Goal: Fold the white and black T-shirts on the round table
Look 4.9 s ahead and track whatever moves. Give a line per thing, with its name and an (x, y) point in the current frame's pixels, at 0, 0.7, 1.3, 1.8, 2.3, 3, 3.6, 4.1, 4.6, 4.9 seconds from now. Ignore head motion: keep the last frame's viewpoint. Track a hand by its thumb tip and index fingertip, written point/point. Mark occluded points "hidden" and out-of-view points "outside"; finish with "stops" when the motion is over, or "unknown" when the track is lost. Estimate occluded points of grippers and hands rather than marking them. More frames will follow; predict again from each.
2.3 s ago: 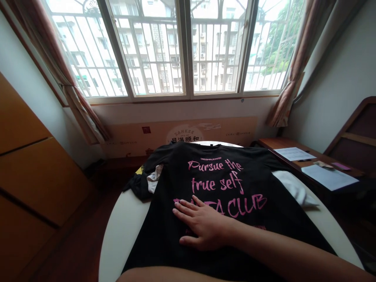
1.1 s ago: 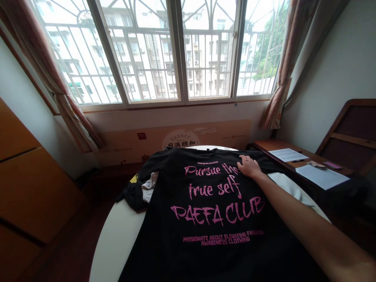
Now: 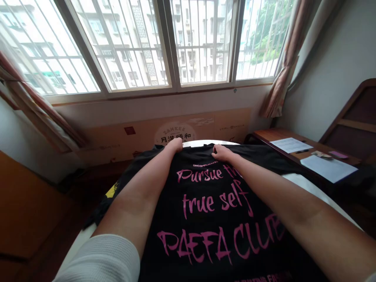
black T-shirt with pink lettering: (216, 223) (216, 223) (217, 221) (216, 220) (216, 217) (217, 217) (223, 217) (222, 217) (219, 222) (217, 222)
left hand: (184, 146)/(182, 146) (188, 151)/(189, 150) (186, 149)/(185, 145) (157, 158)/(155, 159) (144, 147)/(143, 146) (207, 169)/(202, 161) (211, 179)/(204, 171) (208, 181)/(204, 177) (206, 181)/(204, 176) (199, 180)/(197, 164)

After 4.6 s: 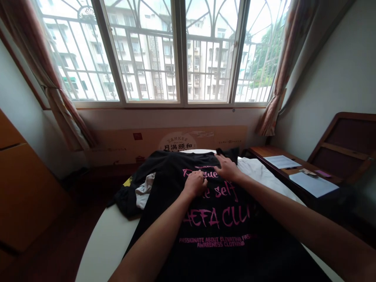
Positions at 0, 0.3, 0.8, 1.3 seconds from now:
left hand: (206, 179)/(204, 175) (201, 177)/(199, 165) (203, 179)/(203, 169) (202, 178)/(201, 172)
right hand: (217, 167)/(216, 156) (207, 176)/(202, 164) (208, 163)/(206, 150) (211, 170)/(215, 170)

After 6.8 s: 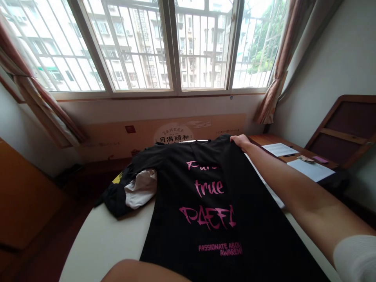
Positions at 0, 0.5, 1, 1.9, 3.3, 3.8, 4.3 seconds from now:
right hand: (228, 141)/(230, 142) (232, 152)/(236, 146) (219, 160)/(217, 154) (219, 167)/(224, 156) stops

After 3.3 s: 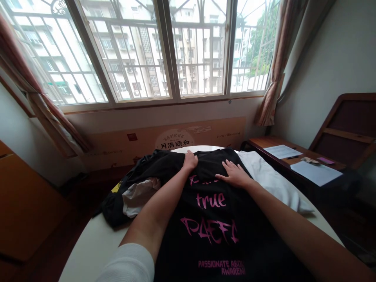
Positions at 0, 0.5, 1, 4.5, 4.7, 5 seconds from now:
black T-shirt with pink lettering: (219, 219) (217, 220) (217, 218) (237, 213) (235, 215) (236, 218)
right hand: (216, 175)/(223, 162) (215, 176)/(223, 162) (215, 175)/(223, 161) (209, 161)/(209, 153) (201, 164)/(203, 158) (196, 160)/(200, 155)

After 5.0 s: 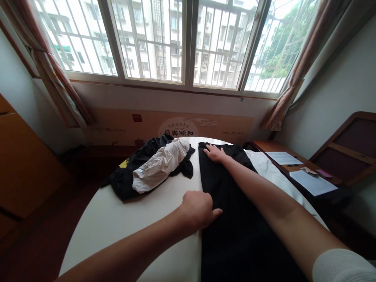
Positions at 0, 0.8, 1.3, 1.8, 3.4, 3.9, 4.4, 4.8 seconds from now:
black T-shirt with pink lettering: (240, 210) (240, 211) (240, 211) (240, 211) (242, 207) (250, 210) (256, 207) (242, 198)
left hand: (219, 211)/(206, 208) (216, 216)/(204, 218) (218, 216)/(205, 218) (216, 218)/(205, 219) (214, 261)/(203, 209) unknown
right hand: (204, 150)/(207, 147) (239, 157)/(243, 157) (244, 161)/(248, 160) (247, 158)/(247, 158) (233, 255)/(218, 213) outside/(214, 228) (258, 245)/(232, 220) (274, 179)/(249, 178)

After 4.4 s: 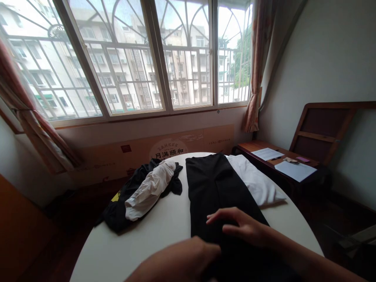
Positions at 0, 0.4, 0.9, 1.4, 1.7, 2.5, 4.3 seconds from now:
black T-shirt with pink lettering: (222, 205) (222, 201) (222, 199) (222, 198) (223, 197) (217, 225) (209, 193)
left hand: (213, 260)/(217, 261) (204, 181)/(195, 188) (203, 189)/(198, 191) (198, 189)/(198, 193) (197, 192)/(197, 190) unknown
right hand: (225, 235)/(210, 222) (240, 179)/(228, 182) (242, 185)/(239, 186) (240, 184)/(242, 185) (241, 185)/(242, 185) (239, 211)/(232, 204) (211, 166)/(213, 166)

